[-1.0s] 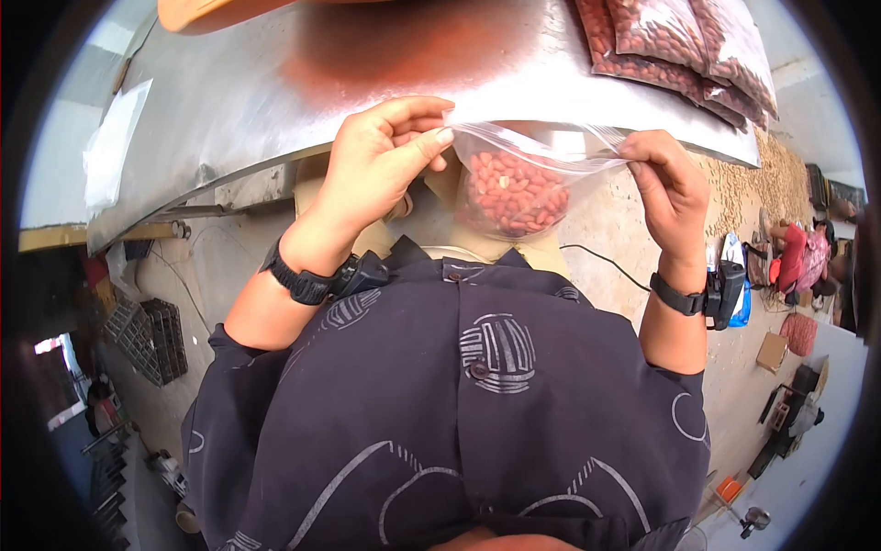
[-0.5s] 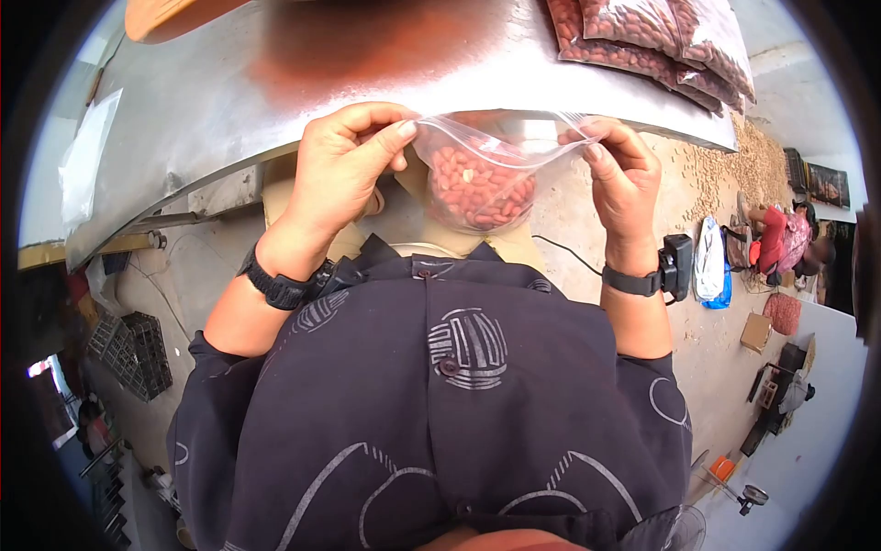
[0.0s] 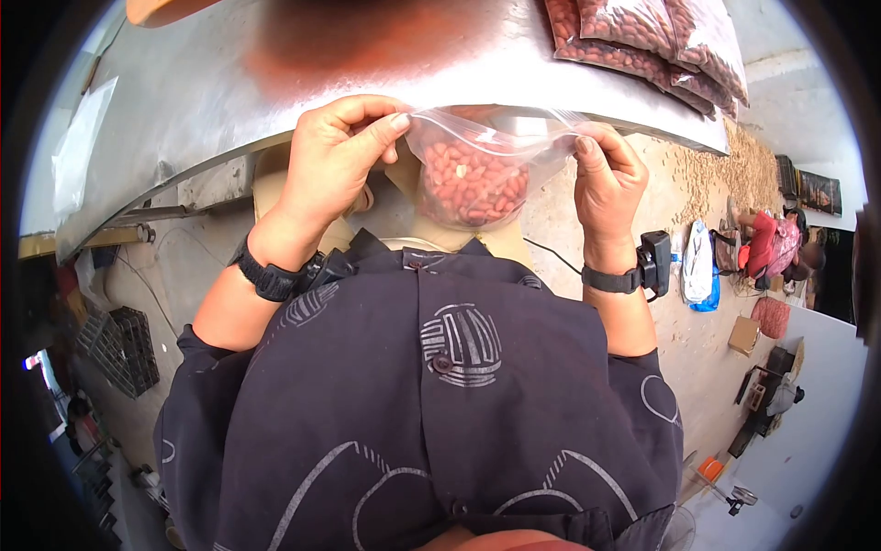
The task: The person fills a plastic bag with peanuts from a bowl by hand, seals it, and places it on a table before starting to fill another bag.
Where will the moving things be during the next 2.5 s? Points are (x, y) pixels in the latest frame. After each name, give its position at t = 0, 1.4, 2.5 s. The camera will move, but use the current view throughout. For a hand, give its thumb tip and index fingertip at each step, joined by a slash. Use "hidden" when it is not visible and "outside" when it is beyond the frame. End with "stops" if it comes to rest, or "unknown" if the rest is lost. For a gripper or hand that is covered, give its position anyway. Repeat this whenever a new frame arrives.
clear zip bag of peanuts: (478, 165) (506, 221) (487, 188)
left hand: (404, 121)/(410, 113) (576, 151)/(576, 140) (477, 135)/(472, 121)
right hand: (578, 138)/(572, 131) (595, 159)/(587, 154) (596, 162)/(595, 156)

